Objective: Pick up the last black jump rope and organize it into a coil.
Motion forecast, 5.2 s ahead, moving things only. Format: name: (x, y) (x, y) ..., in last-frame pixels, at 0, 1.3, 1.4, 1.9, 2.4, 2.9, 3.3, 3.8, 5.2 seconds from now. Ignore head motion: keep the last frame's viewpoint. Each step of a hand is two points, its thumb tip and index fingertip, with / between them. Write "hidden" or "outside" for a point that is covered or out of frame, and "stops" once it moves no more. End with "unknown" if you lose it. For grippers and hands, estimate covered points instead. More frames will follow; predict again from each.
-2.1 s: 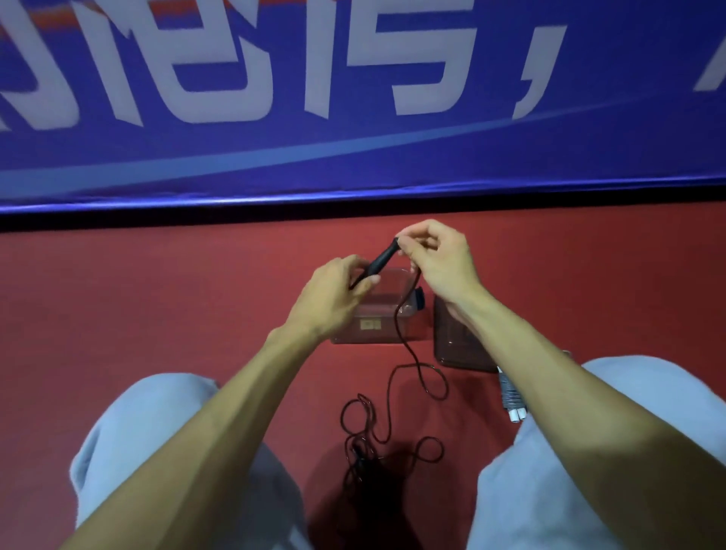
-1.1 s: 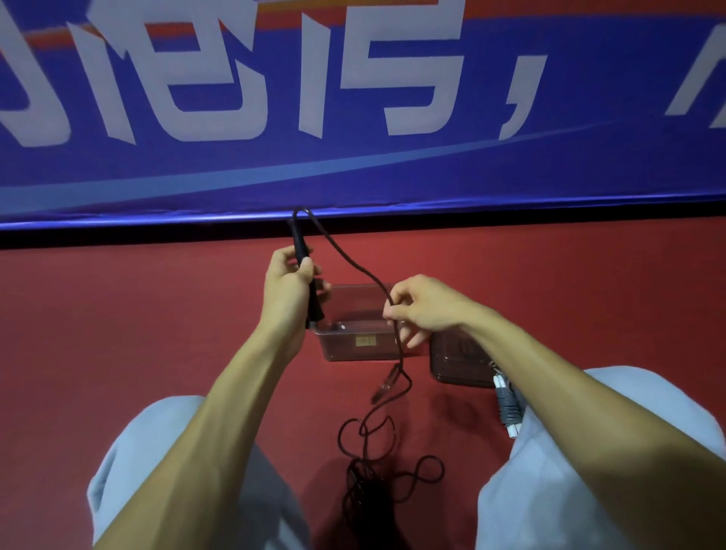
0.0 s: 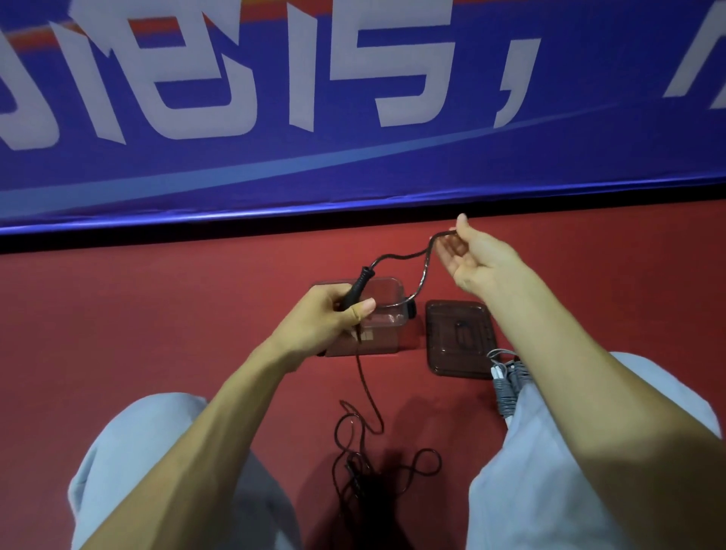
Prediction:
black jump rope: (358, 340) (385, 337) (387, 338) (383, 337) (339, 346) (377, 344) (395, 349) (379, 339) (363, 352)
left hand: (380, 298)/(354, 321) (353, 275)/(363, 281) (373, 297)/(384, 290) (364, 277)/(366, 279) (299, 242)/(304, 243) (355, 288)/(362, 284) (383, 299)/(389, 305) (334, 258)/(335, 258) (378, 286)/(381, 289)
right hand: (451, 217)/(450, 231) (395, 247)/(383, 242) (405, 237)/(392, 230) (404, 232)/(394, 236) (342, 330)/(337, 331) (394, 253)/(389, 248) (423, 231)/(421, 226) (398, 280)/(371, 274) (406, 236)/(401, 238)

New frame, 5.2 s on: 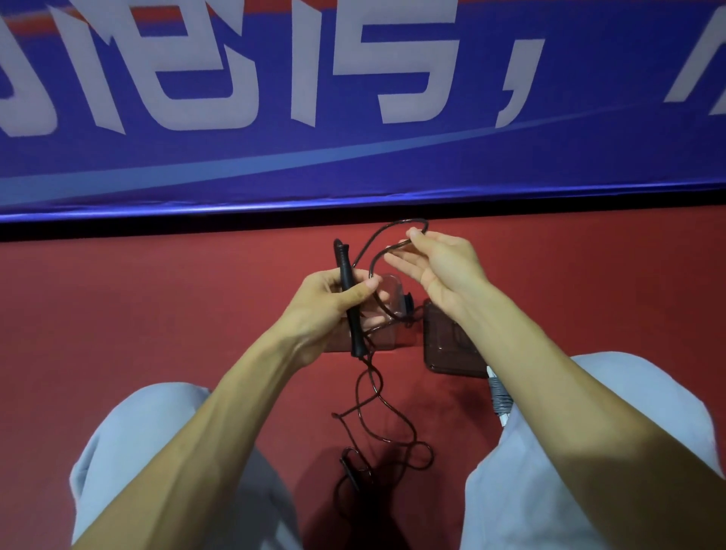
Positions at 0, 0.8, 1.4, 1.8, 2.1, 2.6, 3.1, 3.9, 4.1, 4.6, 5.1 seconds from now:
black jump rope: (363, 346) (315, 294) (333, 276) (328, 338) (381, 336) (395, 343) (349, 339) (391, 341) (395, 344) (385, 350) (351, 351)
left hand: (379, 281)/(382, 284) (280, 238)/(284, 244) (250, 261)/(253, 263) (325, 282)/(331, 285) (378, 336)/(388, 330) (373, 283)/(379, 285) (334, 248)/(339, 249) (377, 289)/(388, 278) (388, 301)/(399, 299) (354, 256)/(358, 255) (298, 243)/(300, 246)
right hand: (408, 232)/(402, 234) (421, 308)/(383, 281) (412, 311)/(379, 315) (405, 278)/(391, 282) (413, 244)/(397, 240) (440, 213)/(426, 224) (379, 328)/(353, 321) (423, 234)/(418, 220) (434, 231)/(438, 220) (408, 247)/(397, 243) (366, 323)/(357, 325)

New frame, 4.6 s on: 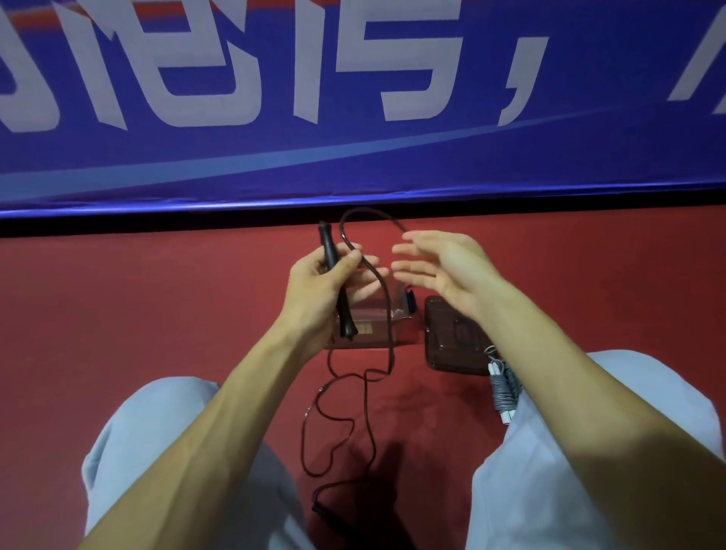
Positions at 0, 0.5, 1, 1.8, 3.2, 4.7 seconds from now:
black jump rope: (389, 346) (356, 347) (353, 334) (392, 338) (407, 337) (381, 327)
left hand: (359, 253)/(363, 252) (304, 240)/(305, 243) (361, 292)/(367, 293) (361, 259)/(368, 255) (385, 287)/(391, 285) (381, 284)/(389, 286)
right hand: (413, 245)/(401, 240) (370, 320)/(361, 322) (425, 239)/(410, 231) (421, 238)/(406, 239) (436, 227)/(424, 220) (422, 241)/(410, 238)

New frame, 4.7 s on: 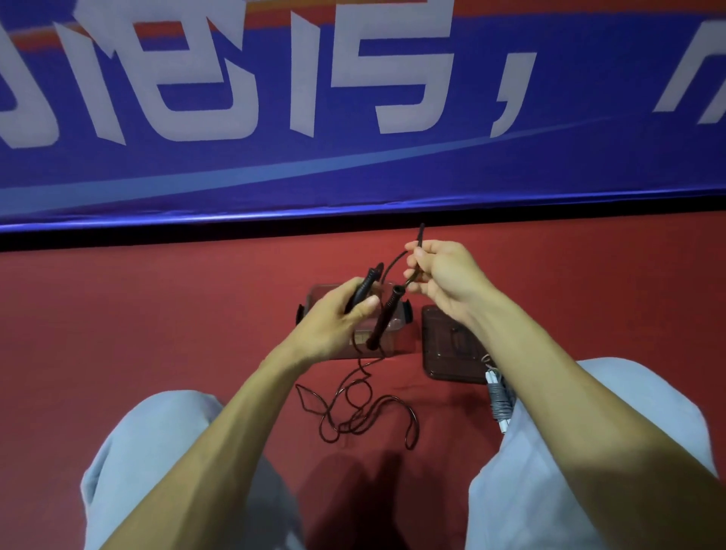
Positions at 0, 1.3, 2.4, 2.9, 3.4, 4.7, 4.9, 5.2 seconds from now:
black jump rope: (377, 338) (382, 301) (379, 271) (359, 295) (347, 313) (365, 284) (355, 311) (358, 297)
left hand: (377, 295)/(384, 298) (364, 314)/(347, 308) (377, 288)/(358, 310) (310, 239)/(325, 249) (294, 244)/(294, 276) (315, 271)/(341, 267) (316, 279)/(323, 299) (328, 285)/(327, 314)
right hand: (416, 253)/(404, 250) (381, 280)/(394, 311) (410, 215)/(413, 254) (354, 318)/(369, 336) (368, 324)/(377, 334) (376, 299)/(363, 301) (376, 342)/(342, 320) (375, 314)/(363, 317)

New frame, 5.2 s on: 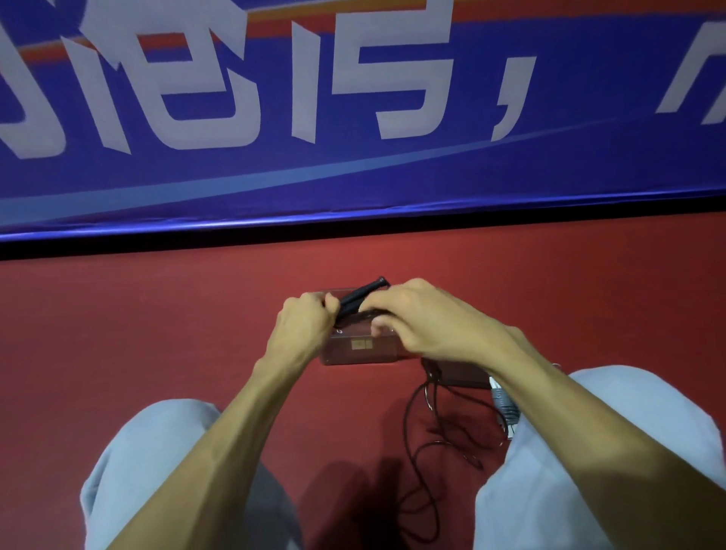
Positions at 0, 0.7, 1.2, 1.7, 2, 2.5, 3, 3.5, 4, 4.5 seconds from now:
black jump rope: (357, 304) (387, 328) (398, 326) (366, 280) (358, 304) (381, 323) (402, 325) (369, 285) (360, 291) (406, 329)
left hand: (328, 292)/(327, 320) (360, 292)/(344, 333) (388, 344)/(364, 338) (352, 288)/(364, 252) (346, 297)/(351, 298) (355, 344)/(352, 334) (394, 336)/(378, 346) (357, 291)/(358, 278) (354, 299)/(344, 299) (411, 354)/(384, 342)
right hand: (374, 321)/(362, 324) (380, 291)/(376, 304) (396, 295)/(399, 313) (392, 305)/(387, 313) (421, 351)/(415, 352) (414, 302)/(378, 302) (405, 289)/(411, 289) (396, 314)/(396, 318) (408, 313)/(388, 324) (399, 284)/(407, 280)

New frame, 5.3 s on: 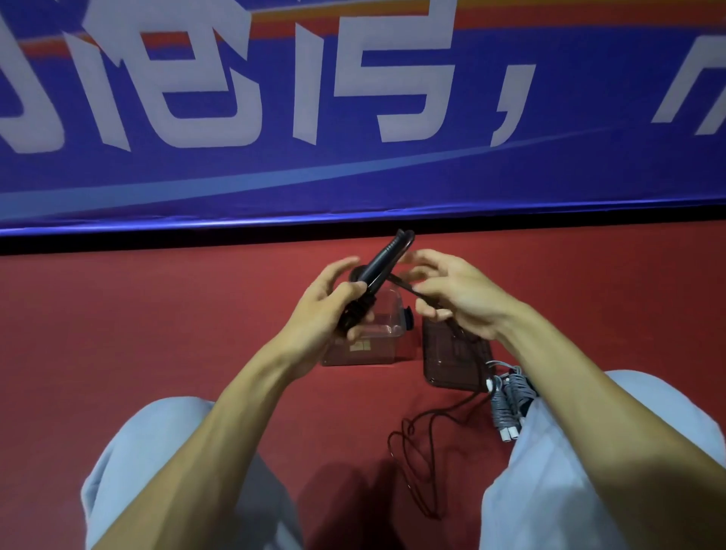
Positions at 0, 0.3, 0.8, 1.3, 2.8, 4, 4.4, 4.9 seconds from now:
black jump rope: (377, 281) (382, 289) (389, 301) (388, 301) (398, 334) (349, 292) (396, 342) (400, 335)
left hand: (362, 285)/(371, 260) (365, 292)/(382, 282) (378, 306)/(389, 303) (379, 310)/(373, 300) (400, 359)/(382, 344) (341, 299)/(333, 285) (379, 358)/(381, 340) (403, 350)/(393, 337)
right hand: (417, 292)/(395, 270) (399, 259)/(394, 262) (397, 265)/(404, 282) (393, 268)/(406, 293) (380, 307)/(407, 297) (422, 322)/(396, 303) (400, 307)/(386, 303) (401, 290)/(404, 285)

